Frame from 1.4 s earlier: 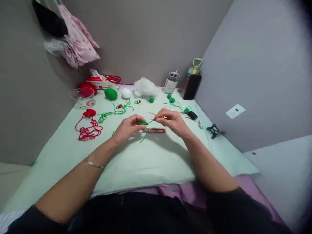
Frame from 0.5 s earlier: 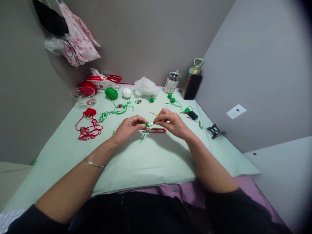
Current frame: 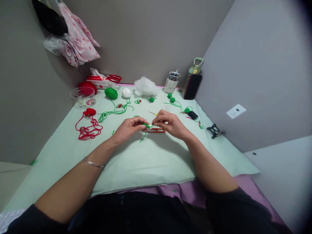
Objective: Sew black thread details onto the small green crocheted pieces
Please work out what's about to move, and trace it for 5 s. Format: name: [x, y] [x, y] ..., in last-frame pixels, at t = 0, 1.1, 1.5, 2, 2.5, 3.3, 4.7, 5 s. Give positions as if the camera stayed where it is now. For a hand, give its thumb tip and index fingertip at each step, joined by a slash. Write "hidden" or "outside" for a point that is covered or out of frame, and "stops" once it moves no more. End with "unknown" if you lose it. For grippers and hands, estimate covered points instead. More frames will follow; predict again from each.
sewing needle: [151, 125] [149, 124] [163, 114] [152, 123] [151, 124] [149, 124] [154, 120] [151, 122]
right hand: [155, 123]/[152, 125] [151, 121]/[150, 123] [164, 111]/[162, 112] [156, 122]/[153, 124] [156, 122]/[153, 124] [152, 123]/[148, 124] [155, 119]/[154, 121] [156, 121]/[153, 123]

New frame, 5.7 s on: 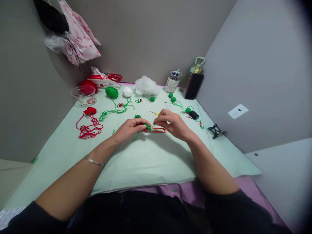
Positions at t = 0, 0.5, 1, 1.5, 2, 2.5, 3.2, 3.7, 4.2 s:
sewing needle: [153, 125] [150, 123] [147, 124] [162, 112] [161, 113] [154, 120] [152, 122] [150, 125] hidden
right hand: [157, 122]/[154, 125] [153, 122]/[149, 123] [149, 125]/[147, 126] [164, 110]/[163, 113] [163, 111]/[162, 112] [157, 120]/[156, 121] [156, 120]/[153, 122] [154, 123]/[151, 126] [149, 125]/[145, 125]

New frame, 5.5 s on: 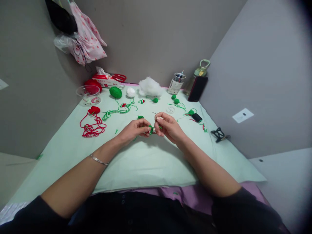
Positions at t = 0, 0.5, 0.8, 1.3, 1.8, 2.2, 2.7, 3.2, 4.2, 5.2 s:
sewing needle: [156, 119] [167, 111] [155, 121] [153, 123] [153, 123] [152, 122] [151, 123] [154, 121] [161, 117] hidden
left hand: [153, 129]/[151, 128] [150, 126]/[150, 124] [149, 124]/[151, 123] [149, 124]/[151, 124] [151, 124]/[151, 125] [150, 124]/[150, 123] [150, 124]/[150, 125] [151, 127]/[151, 128] [153, 130]/[151, 131] [155, 129]/[152, 131]
right hand: [156, 118]/[157, 121] [168, 111]/[167, 112] [159, 120]/[156, 121] [159, 121]/[155, 123] [155, 123]/[156, 124] [158, 122]/[151, 122] [162, 123]/[152, 123] [155, 125]/[149, 125] [162, 115]/[163, 118] [151, 124]/[153, 126]

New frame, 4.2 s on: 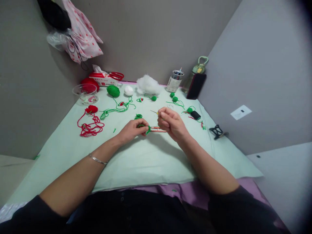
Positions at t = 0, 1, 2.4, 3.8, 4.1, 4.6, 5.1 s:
small green crocheted piece: [148, 130] [148, 130] [146, 121] [150, 128] stops
sewing needle: [158, 114] hidden [150, 119] hidden hidden [151, 122] [163, 110]
left hand: [151, 128]/[149, 129] [153, 127]/[150, 129] [146, 118]/[149, 118] [150, 126]/[147, 126] [149, 125]/[146, 125] [150, 126]/[148, 125] [150, 126]/[146, 127]
right hand: [160, 112]/[160, 116] [149, 122]/[151, 125] [156, 118]/[152, 120] [152, 122]/[147, 122] [152, 124]/[147, 125] [151, 119]/[150, 122] [163, 109]/[164, 112]

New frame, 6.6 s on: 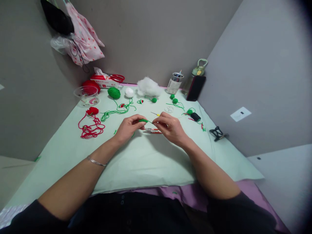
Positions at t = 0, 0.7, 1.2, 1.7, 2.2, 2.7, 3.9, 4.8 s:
small green crocheted piece: [143, 120] [146, 122] [148, 125] [151, 132] [149, 129] [149, 131] [143, 123] [145, 124]
red thread snips: [154, 131] [154, 131] [154, 131] [154, 131] [154, 131] [154, 131] [151, 123] [152, 124]
sewing needle: [150, 122] [150, 123] [152, 120] [155, 117] [156, 121] hidden hidden hidden
left hand: [147, 123]/[147, 121] [150, 124]/[148, 122] [151, 127]/[151, 128] [154, 135]/[152, 138] [151, 129]/[149, 132] [154, 134]/[151, 137] [148, 126]/[146, 125] [149, 127]/[148, 126]
right hand: [155, 123]/[153, 126] [150, 124]/[152, 125] [150, 124]/[148, 123] [156, 118]/[158, 120] [159, 116]/[161, 117] [152, 120]/[155, 122] [151, 125]/[150, 130] [151, 125]/[151, 131]

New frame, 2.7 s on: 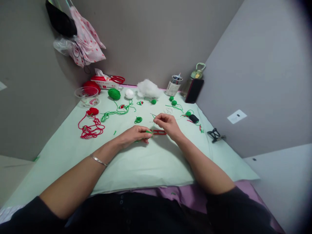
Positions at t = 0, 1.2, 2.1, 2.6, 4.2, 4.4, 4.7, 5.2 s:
small green crocheted piece: [149, 132] [143, 124] [145, 125] [143, 123] [140, 121] [135, 116] [136, 116] [141, 122]
red thread snips: [158, 133] [151, 124] [152, 125] [152, 123] [151, 144] stops
left hand: [153, 135]/[151, 138] [148, 127]/[146, 126] [149, 128]/[148, 127] [147, 125]/[147, 123] [145, 120]/[144, 121] [139, 115]/[136, 116] [141, 116]/[138, 115] [147, 125]/[142, 123]
right hand: [152, 121]/[155, 123] [151, 126]/[150, 131] [151, 126]/[151, 132] [153, 123]/[151, 129] [190, 92]/[201, 93] [194, 91]/[195, 92] [169, 100]/[168, 107] [143, 123]/[144, 124]

